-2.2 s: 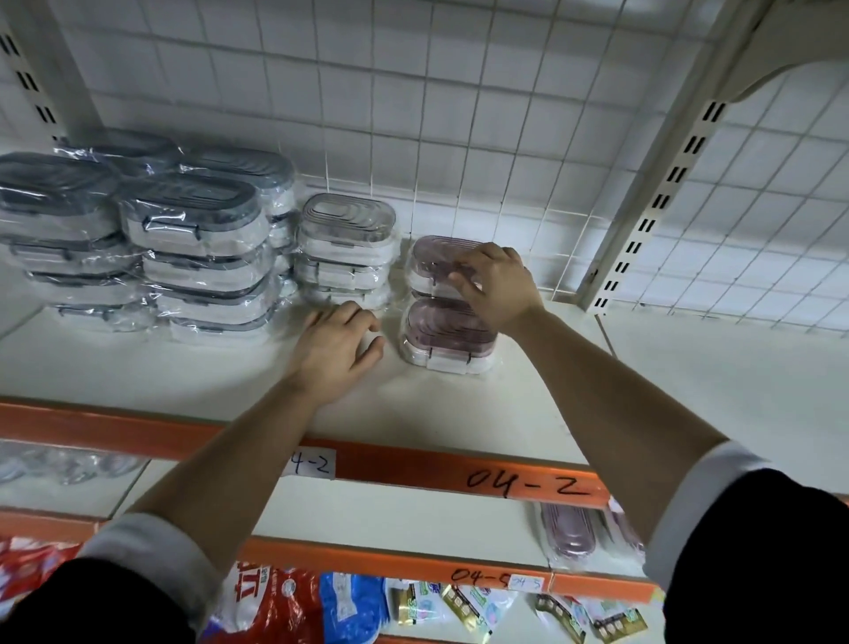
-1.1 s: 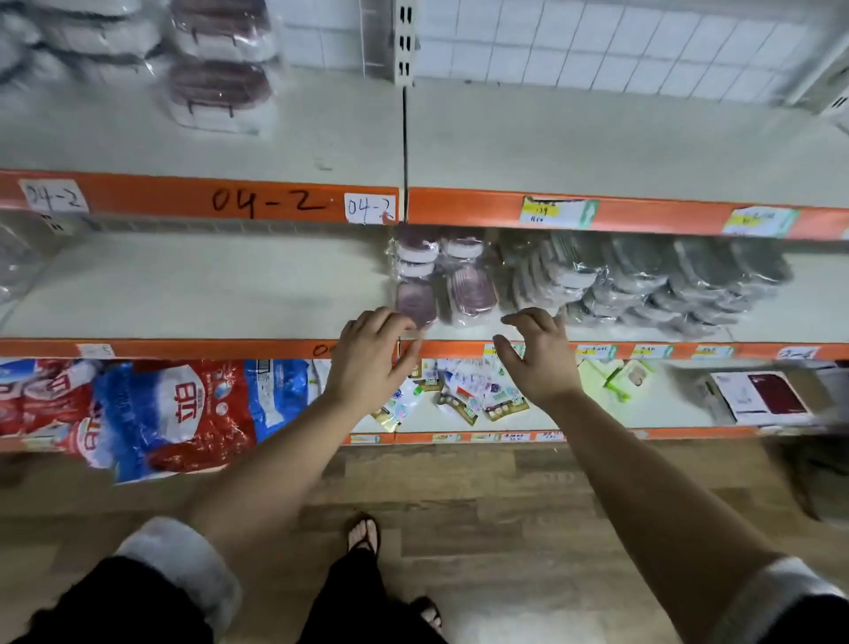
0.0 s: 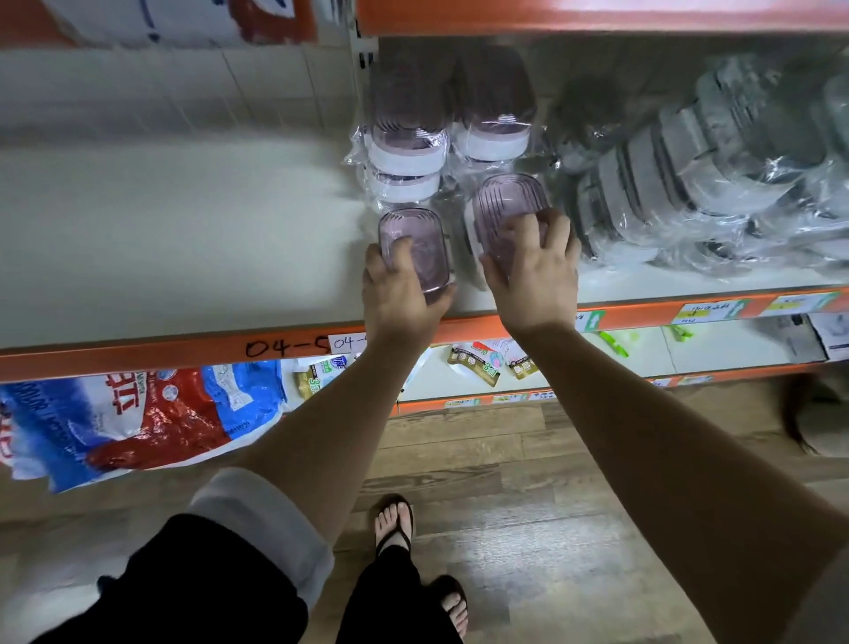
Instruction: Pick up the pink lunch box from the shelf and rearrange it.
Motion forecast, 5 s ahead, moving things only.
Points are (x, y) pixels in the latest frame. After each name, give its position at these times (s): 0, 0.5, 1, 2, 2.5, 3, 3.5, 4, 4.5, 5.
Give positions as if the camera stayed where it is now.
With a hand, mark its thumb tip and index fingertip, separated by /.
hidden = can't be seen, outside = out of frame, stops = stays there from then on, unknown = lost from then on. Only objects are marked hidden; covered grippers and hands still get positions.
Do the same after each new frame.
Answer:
pink lunch box: (415, 250) (390, 324) hidden outside hidden hidden hidden hidden hidden hidden
pink lunch box: (509, 222) (547, 301) (840, 327) outside outside outside outside outside hidden hidden
left hand: (452, 282)/(406, 243) (427, 389)/(374, 319) unknown
right hand: (489, 248)/(517, 224) (523, 360)/(561, 329) (795, 628)/outside outside outside outside outside unknown

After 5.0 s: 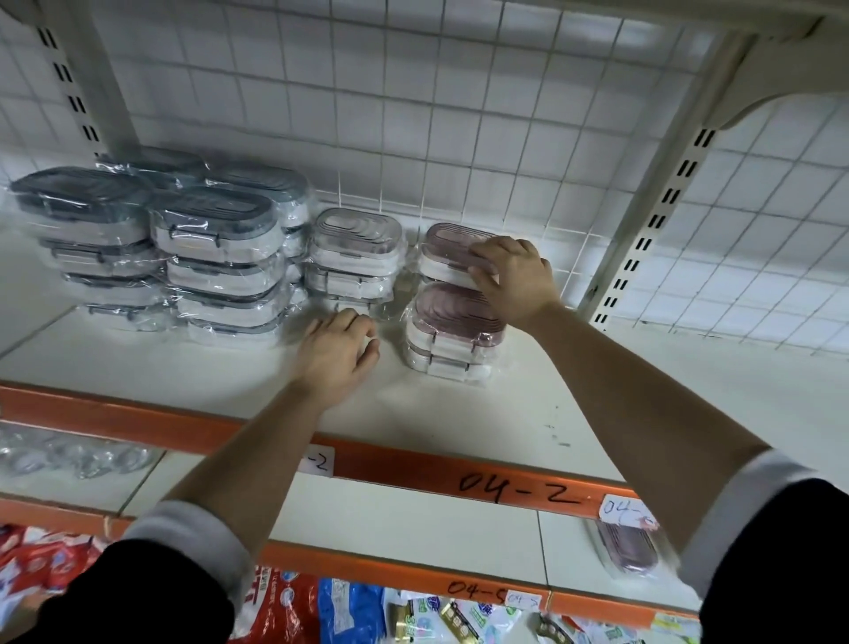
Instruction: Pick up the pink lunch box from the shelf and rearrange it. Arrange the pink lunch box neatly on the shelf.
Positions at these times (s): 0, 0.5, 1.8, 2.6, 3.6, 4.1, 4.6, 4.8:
pink lunch box: hidden hidden (594, 473) (582, 463) outside (739, 612) (575, 435) (571, 413)
pink lunch box: (626, 544) (626, 544) (626, 544) (629, 544) outside outside (715, 459) (686, 432)
left hand: (377, 342)/(366, 344) (499, 370)/(490, 361) (618, 584)/(617, 559) (590, 474)/(570, 450) outside outside/(671, 562) (581, 458)/(548, 413) (584, 446)/(546, 403)
right hand: (472, 268)/(471, 245) (651, 364)/(649, 342) (654, 610)/(647, 565) (618, 567)/(631, 548) outside outside (714, 490)/(734, 464) (698, 463)/(699, 436)

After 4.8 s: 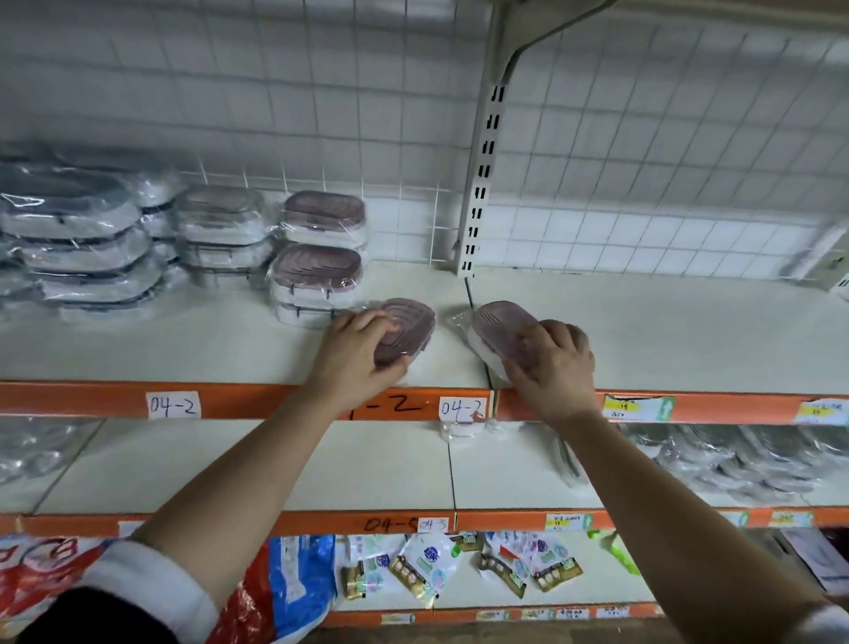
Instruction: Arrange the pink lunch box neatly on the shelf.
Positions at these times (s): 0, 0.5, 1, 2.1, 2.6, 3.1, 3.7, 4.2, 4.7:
pink lunch box: (402, 332) (408, 326) (354, 275) (309, 245) stops
pink lunch box: (504, 337) (499, 328) (500, 326) (500, 328) (499, 327) (500, 327) (497, 326) (386, 192) (333, 192)
left hand: (412, 356)/(394, 332) (422, 350)/(387, 317) (350, 305)/(350, 250) (293, 261)/(283, 228) (304, 258)/(291, 230) (299, 258)/(297, 228) (337, 280)/(328, 239) (239, 297)/(238, 301) (255, 306)/(253, 310)
right hand: (511, 359)/(521, 342) (497, 334)/(519, 330) (498, 334)/(520, 328) (501, 336)/(520, 329) (498, 334)/(518, 329) (499, 334)/(519, 328) (491, 344)/(516, 325) (376, 214)/(404, 188) (331, 203)/(338, 178)

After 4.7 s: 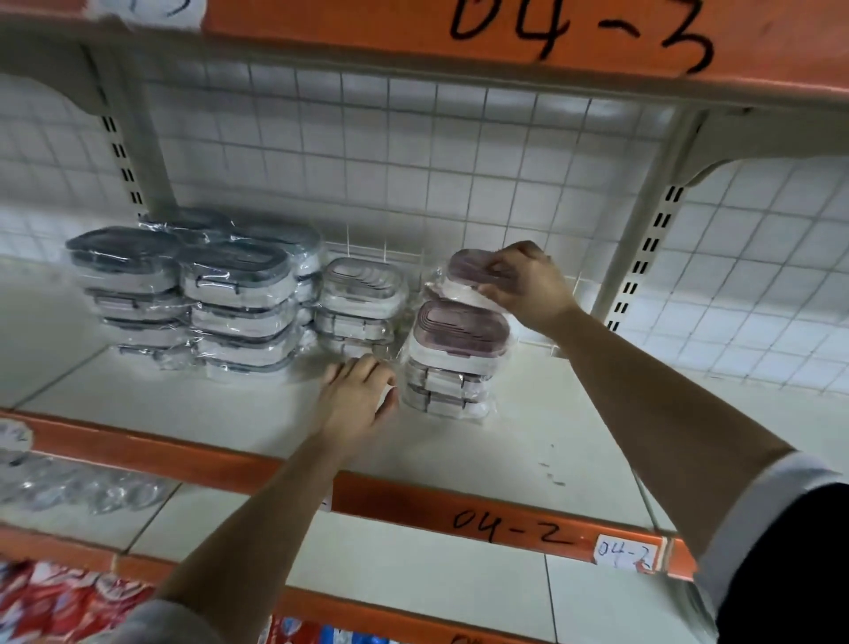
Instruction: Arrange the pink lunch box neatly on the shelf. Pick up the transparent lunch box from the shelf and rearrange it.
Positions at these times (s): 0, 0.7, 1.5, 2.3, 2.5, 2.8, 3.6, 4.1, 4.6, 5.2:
pink lunch box: (479, 277) (460, 273) stops
pink lunch box: hidden hidden hidden (588, 529) (588, 529) (588, 529) (588, 529) (573, 511) (604, 582) outside
pink lunch box: hidden hidden hidden (648, 533) (648, 533) (648, 533) (648, 533) (633, 512) (680, 600) outside
left hand: (393, 392)/(385, 392) (393, 391)/(391, 385) (385, 385)/(382, 384) (632, 551)/(612, 547) outside outside (596, 558)/(584, 550) (584, 531)/(565, 509) (609, 611)/(590, 591) outside
right hand: (480, 291)/(487, 265) (466, 288)/(463, 267) (469, 275)/(473, 260) (815, 532)/(798, 509) outside outside (639, 551)/(649, 514) (619, 521)/(638, 501) (666, 623)/(678, 601) outside

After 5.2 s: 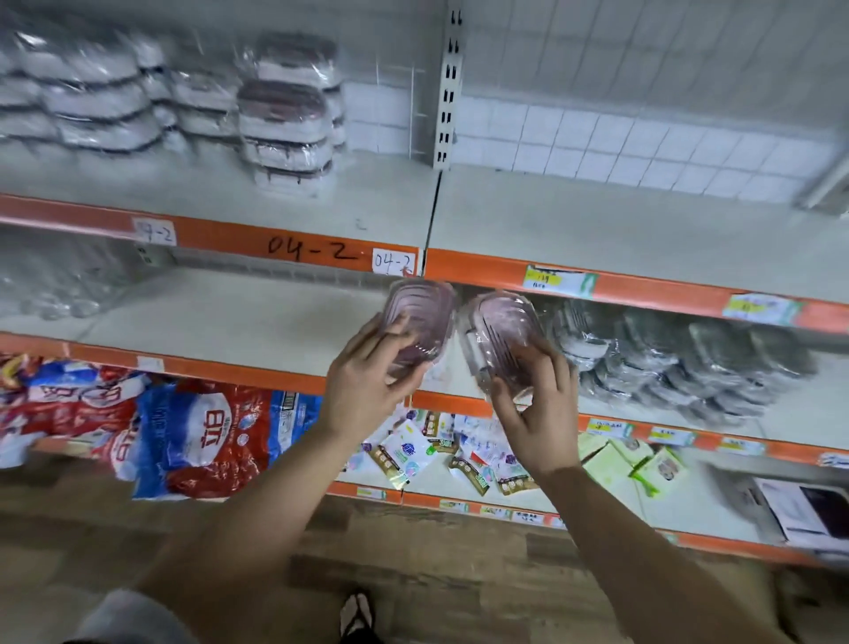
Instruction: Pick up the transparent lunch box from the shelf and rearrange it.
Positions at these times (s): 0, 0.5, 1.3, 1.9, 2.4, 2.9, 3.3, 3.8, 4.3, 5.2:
pink lunch box: (418, 321) (361, 212) (366, 173) (285, 86) (284, 79) (288, 78) (278, 82) stops
pink lunch box: (503, 339) (453, 226) (445, 197) (443, 201) (446, 200) (444, 201) (415, 189) (382, 158) (377, 149) (382, 154)
left hand: (424, 361)/(406, 340) (360, 232)/(352, 214) (363, 190)/(348, 163) (274, 98)/(267, 66) (261, 84)/(269, 59) (282, 87)/(271, 53) (307, 171)/(311, 162) (316, 184)/(317, 185) (316, 184)/(316, 187) (434, 331)/(422, 343)
right hand: (498, 376)/(511, 350) (457, 251)/(468, 239) (436, 209)/(461, 211) (439, 213)/(462, 211) (439, 212)/(461, 209) (439, 211)/(460, 211) (416, 196)/(424, 184) (386, 160)/(386, 151) (380, 155)/(395, 142) (547, 359)/(546, 345)

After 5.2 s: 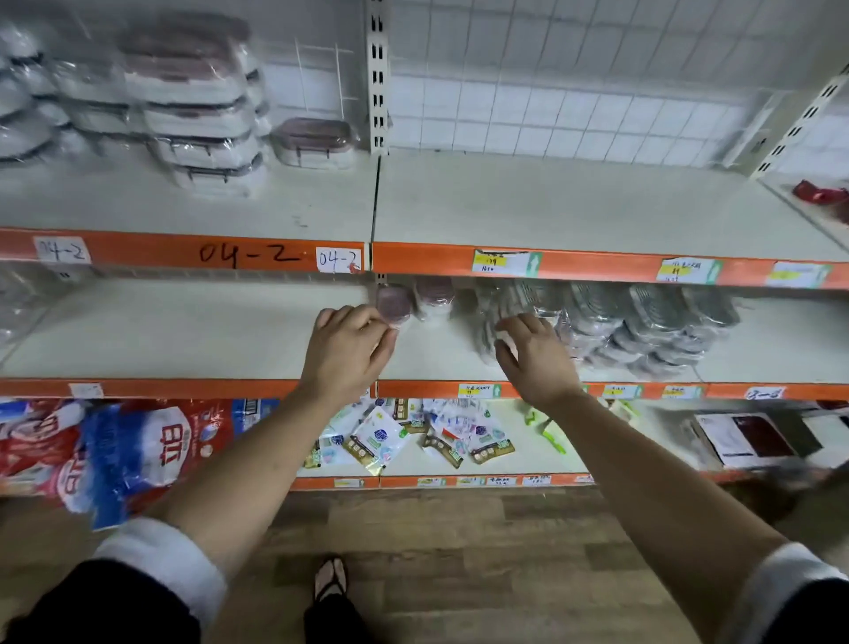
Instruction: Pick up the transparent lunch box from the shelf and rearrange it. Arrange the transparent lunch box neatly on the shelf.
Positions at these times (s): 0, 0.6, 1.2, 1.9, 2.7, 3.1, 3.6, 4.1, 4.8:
pink lunch box: (393, 304) (393, 304) (393, 302) (383, 339) (369, 333) (329, 250) (317, 190) (315, 166) (303, 162)
pink lunch box: (434, 293) (434, 293) (429, 291) (435, 325) (484, 334) (460, 273) (402, 189) (394, 169) (366, 128)
left hand: (389, 330)/(379, 341) (392, 337)/(384, 351) (402, 314)/(396, 301) (396, 357)/(384, 341) (389, 370)/(367, 338) (349, 285)/(330, 254) (308, 210)/(315, 185) (328, 179)/(311, 159) (286, 177)/(289, 169)
right hand: (502, 342)/(500, 329) (448, 351)/(447, 343) (428, 305)/(440, 292) (435, 348)/(447, 332) (482, 359)/(495, 326) (479, 303)/(481, 271) (431, 218)/(433, 211) (396, 199)/(429, 181) (371, 160)/(400, 145)

